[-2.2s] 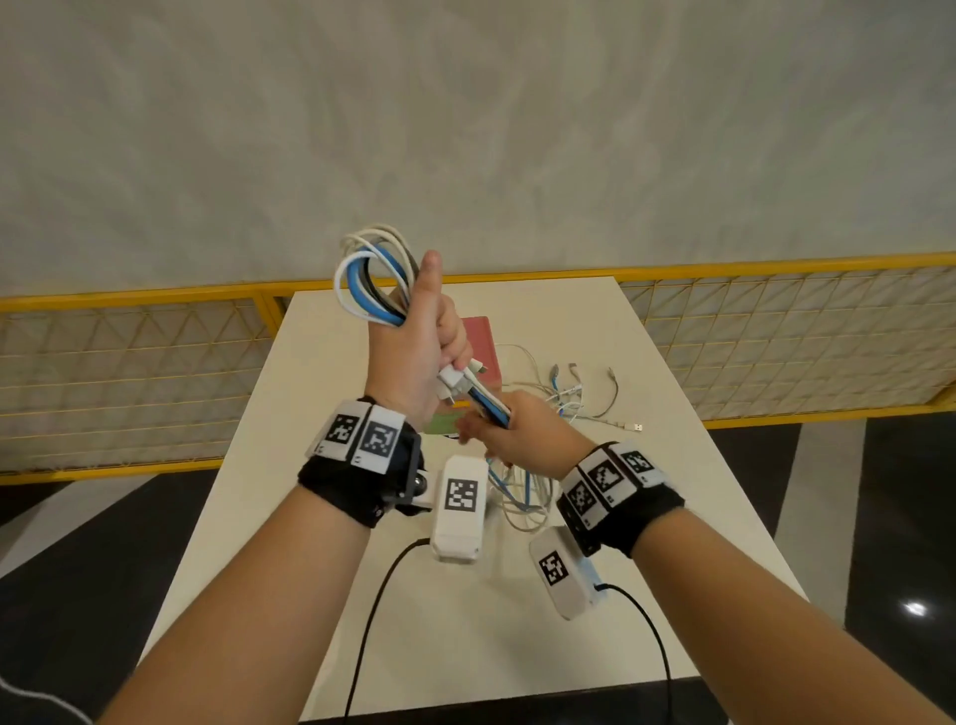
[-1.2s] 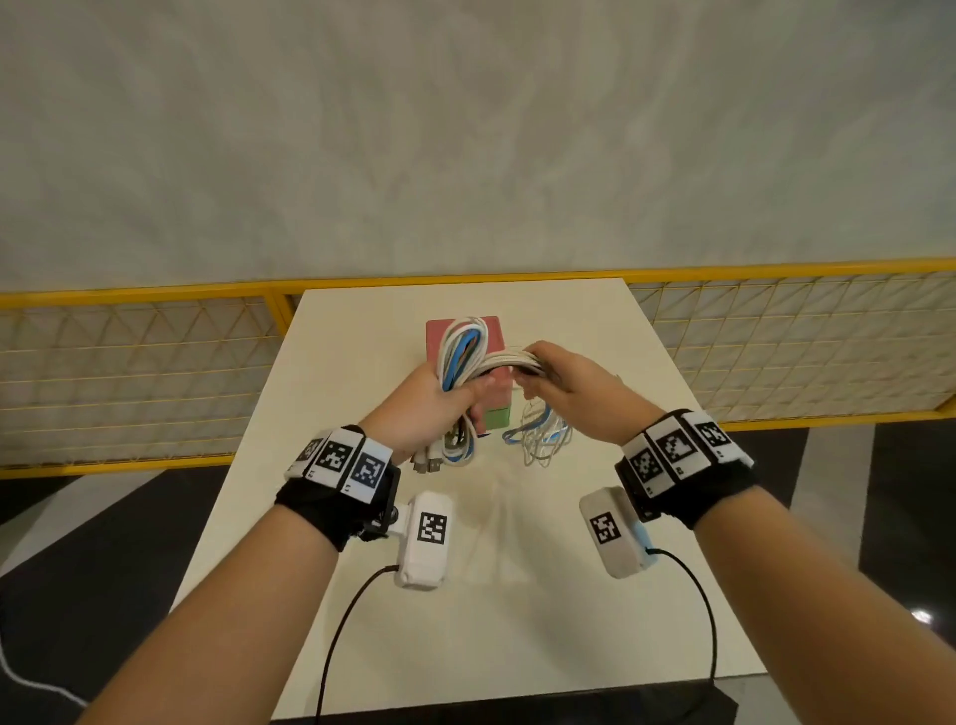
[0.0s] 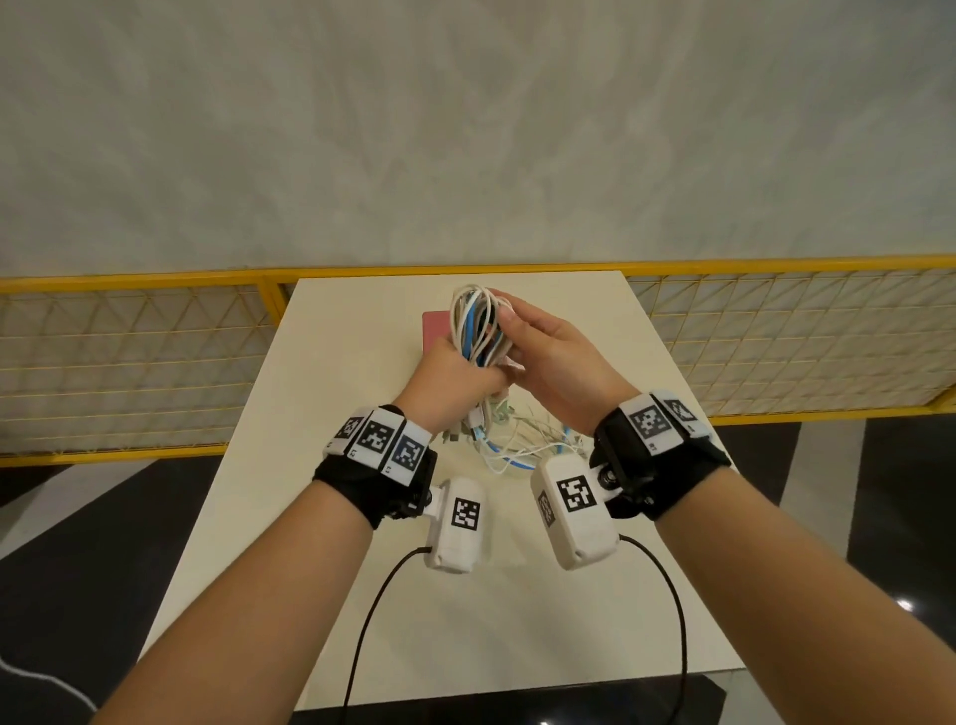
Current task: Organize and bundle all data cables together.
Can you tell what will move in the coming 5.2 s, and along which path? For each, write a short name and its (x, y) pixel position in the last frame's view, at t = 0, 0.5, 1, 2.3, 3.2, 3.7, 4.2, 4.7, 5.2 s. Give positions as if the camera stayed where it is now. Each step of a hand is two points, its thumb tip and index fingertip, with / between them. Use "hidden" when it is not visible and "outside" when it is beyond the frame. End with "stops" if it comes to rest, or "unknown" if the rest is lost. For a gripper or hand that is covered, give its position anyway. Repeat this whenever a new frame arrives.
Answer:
bundle of white, blue and black data cables: (478, 359) (438, 321) (409, 291) (439, 367) (455, 368) (456, 357) (438, 334) (412, 301) (450, 364)
left hand: (504, 372)/(505, 369) (479, 290)/(477, 311) (459, 251)/(431, 290) (468, 353)/(471, 354) (495, 338)/(487, 360) (491, 325)/(488, 328) (470, 322)/(468, 325) (442, 286)/(424, 279) (476, 360)/(463, 371)
right hand: (497, 311)/(477, 294) (443, 396)/(462, 284) (467, 387)/(461, 372) (488, 348)/(484, 348) (482, 336)/(458, 341) (471, 389)/(455, 361) (480, 402)/(470, 372) (478, 336)/(469, 401) (493, 335)/(484, 361)

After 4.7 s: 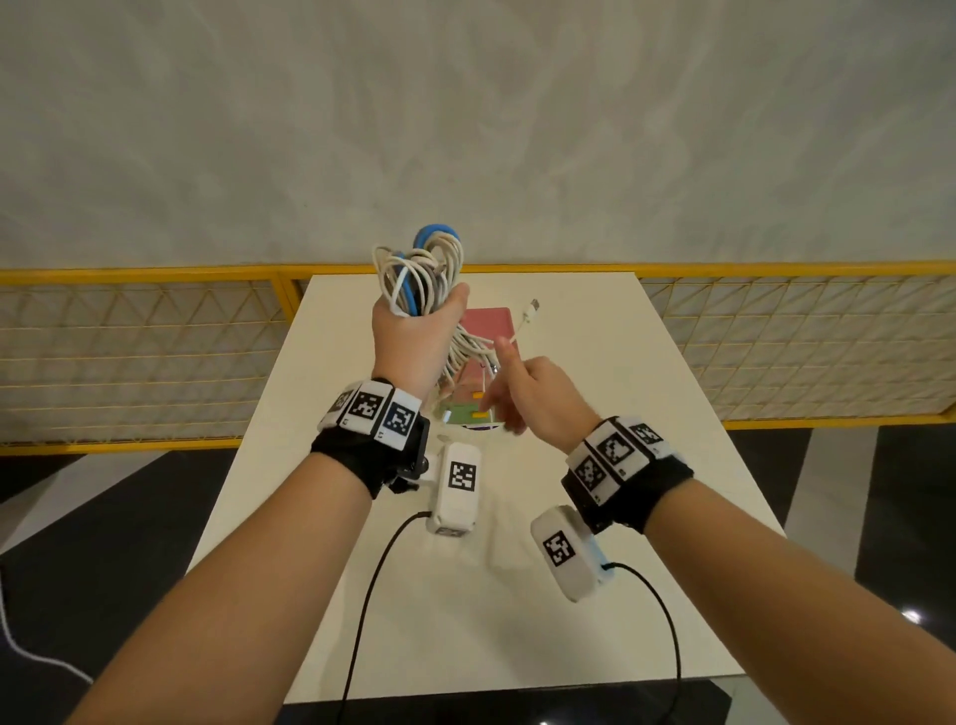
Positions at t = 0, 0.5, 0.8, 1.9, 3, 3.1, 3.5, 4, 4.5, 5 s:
bundle of white, blue and black data cables: (433, 299) (468, 362) (481, 388) (465, 390) (490, 342) (490, 341) (486, 350) (451, 342) (471, 376) (438, 387)
left hand: (463, 284)/(445, 277) (495, 358)/(482, 369) (518, 375)/(512, 374) (507, 391)/(514, 382) (525, 346)/(501, 302) (525, 347)/(509, 305) (523, 348)/(509, 309) (485, 322)/(476, 320) (507, 378)/(491, 340) (480, 389)/(466, 364)
right hand: (498, 335)/(486, 399) (511, 334)/(501, 360) (521, 329)/(494, 354) (516, 361)/(506, 348) (515, 320)/(468, 316) (520, 322)/(480, 321) (547, 285)/(496, 274) (504, 393)/(498, 386) (518, 331)/(473, 330) (485, 326)/(421, 332)

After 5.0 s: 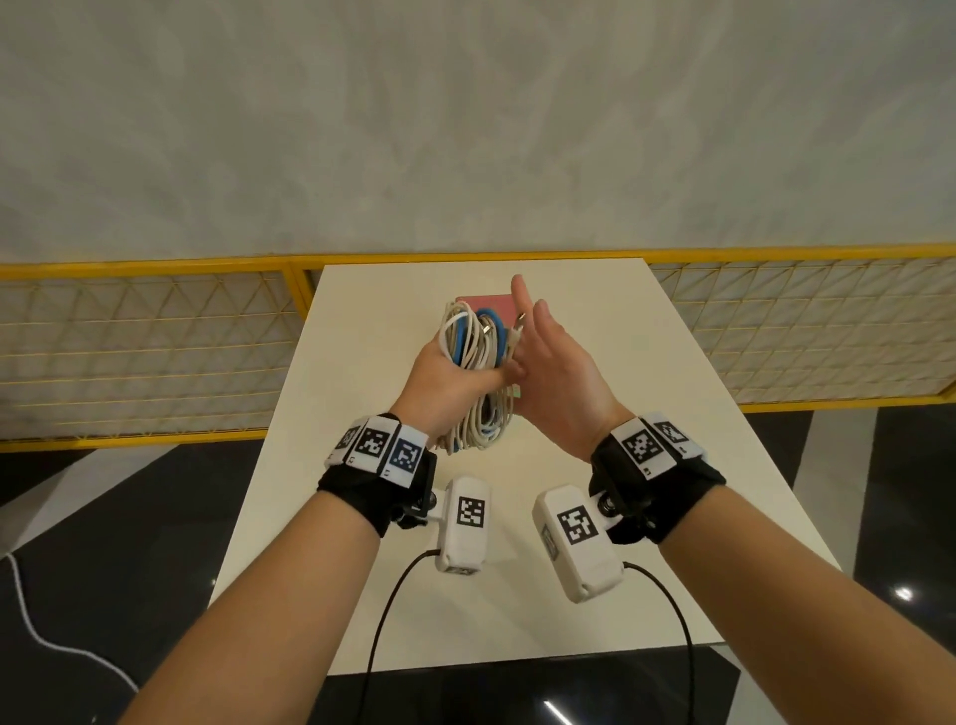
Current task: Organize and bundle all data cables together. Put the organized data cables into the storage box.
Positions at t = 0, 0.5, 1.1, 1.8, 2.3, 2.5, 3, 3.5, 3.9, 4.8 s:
bundle of white, blue and black data cables: (478, 368) (472, 366) (489, 362) (487, 364) (513, 411) (466, 413) (520, 402) (509, 392) (510, 395) (510, 413)
green drawer with yellow handle: (523, 397) (523, 397) (513, 393) (507, 415) (530, 419) (514, 419) stops
left hand: (520, 369)/(504, 345) (490, 387)/(476, 349) (476, 385)/(471, 367) (474, 391)/(473, 365) (504, 412)/(501, 407) (508, 408)/(506, 418) (510, 406)/(505, 415) (511, 402)/(509, 412) (510, 415)/(495, 403) (505, 403)/(498, 423)
right hand: (531, 305)/(472, 312) (541, 393)/(555, 374) (496, 404)/(512, 398) (540, 424)/(544, 381) (543, 438)/(541, 374) (529, 439)/(522, 385) (536, 446)/(514, 397) (528, 442)/(515, 387) (533, 445)/(514, 390) (536, 445)/(526, 419)

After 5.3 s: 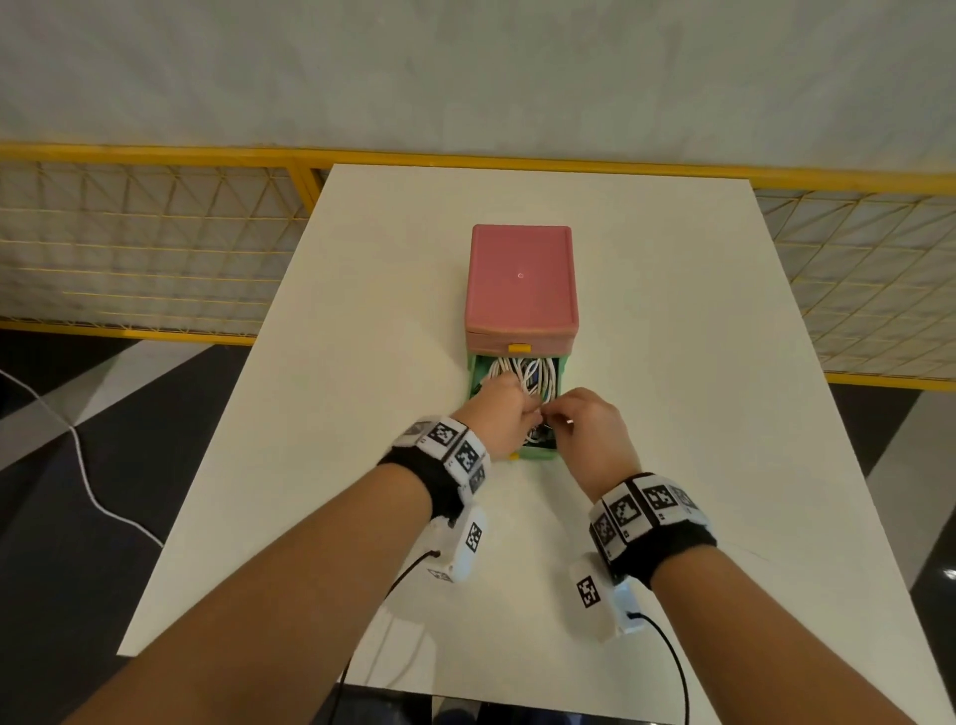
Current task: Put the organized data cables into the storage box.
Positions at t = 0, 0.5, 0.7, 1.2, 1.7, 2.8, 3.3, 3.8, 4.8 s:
bundle of white, blue and black data cables: (523, 384) (531, 393) (527, 393) (521, 394) (509, 395) (501, 370) (510, 369) (523, 372) hidden
green drawer with yellow handle: (523, 416) (523, 416) (523, 416) (523, 416) (523, 416) (502, 380) (499, 381) (514, 381) (517, 362)
left hand: (536, 410)/(533, 411) (534, 422)/(531, 414) (521, 426)/(522, 418) (506, 428)/(502, 415) (478, 338)/(486, 340) (456, 342)/(501, 295) (460, 347)/(502, 294) (456, 343)/(502, 293) (470, 334)/(501, 295)
right hand: (555, 417)/(541, 413) (550, 426)/(537, 424) (552, 426)/(545, 425) (557, 446)/(523, 427) (529, 437)/(517, 391) (541, 415)/(515, 400) (529, 416)/(508, 380) (507, 392)/(564, 344) (517, 368)/(566, 331)

